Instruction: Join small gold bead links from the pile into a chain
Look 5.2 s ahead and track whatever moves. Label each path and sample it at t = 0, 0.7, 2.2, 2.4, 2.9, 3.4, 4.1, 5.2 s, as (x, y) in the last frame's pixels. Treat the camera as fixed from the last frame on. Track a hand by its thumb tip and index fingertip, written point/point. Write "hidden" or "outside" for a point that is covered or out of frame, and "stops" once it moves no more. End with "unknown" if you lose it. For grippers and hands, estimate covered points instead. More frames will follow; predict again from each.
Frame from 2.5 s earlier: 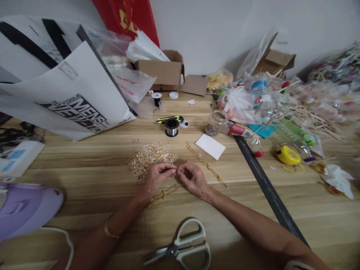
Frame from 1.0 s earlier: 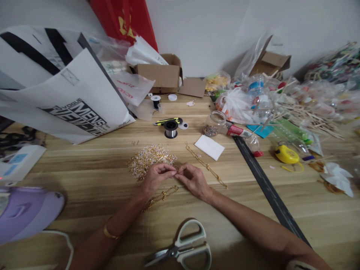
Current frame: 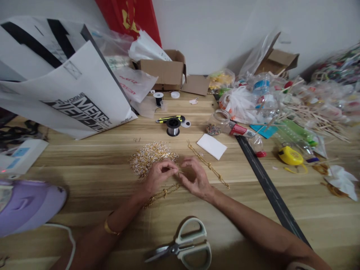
left hand: (178, 170)/(178, 172) (176, 170)/(177, 172) (171, 172)/(173, 172) (174, 170)/(174, 170) (178, 172)/(175, 171) stops
right hand: (181, 175)/(181, 169) (181, 173)/(179, 173) (184, 168)/(183, 170) (183, 169)/(183, 171) (183, 173)/(181, 174) (185, 173)/(183, 174) (184, 177)/(182, 176) (183, 176)/(181, 176)

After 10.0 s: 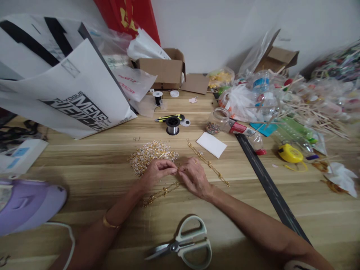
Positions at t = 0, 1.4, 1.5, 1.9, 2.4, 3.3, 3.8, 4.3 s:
left hand: (177, 171)/(177, 171) (176, 170)/(176, 171) (176, 169)/(175, 170) (176, 169)/(175, 170) (176, 170)/(176, 172) (176, 169)/(176, 171) (171, 167)/(172, 168) (156, 177)/(155, 181)
right hand: (181, 173)/(179, 174) (180, 173)/(179, 173) (180, 173)/(179, 173) (179, 174)/(179, 172) (180, 174)/(179, 172) (181, 172)/(178, 172) (184, 167)/(183, 169) (184, 166)/(183, 169)

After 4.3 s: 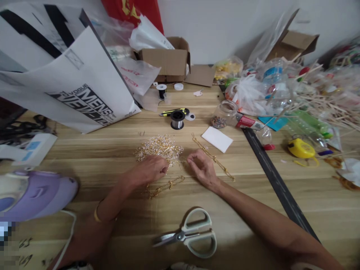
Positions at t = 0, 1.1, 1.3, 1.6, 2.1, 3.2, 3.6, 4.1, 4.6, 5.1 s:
left hand: (162, 170)/(161, 175) (173, 165)/(171, 169) (174, 165)/(171, 169) (174, 166)/(171, 169) (182, 163)/(180, 163) stops
right hand: (189, 160)/(189, 163) (188, 160)/(187, 162) (188, 160)/(187, 162) (188, 160)/(187, 162) (188, 166)/(186, 166) stops

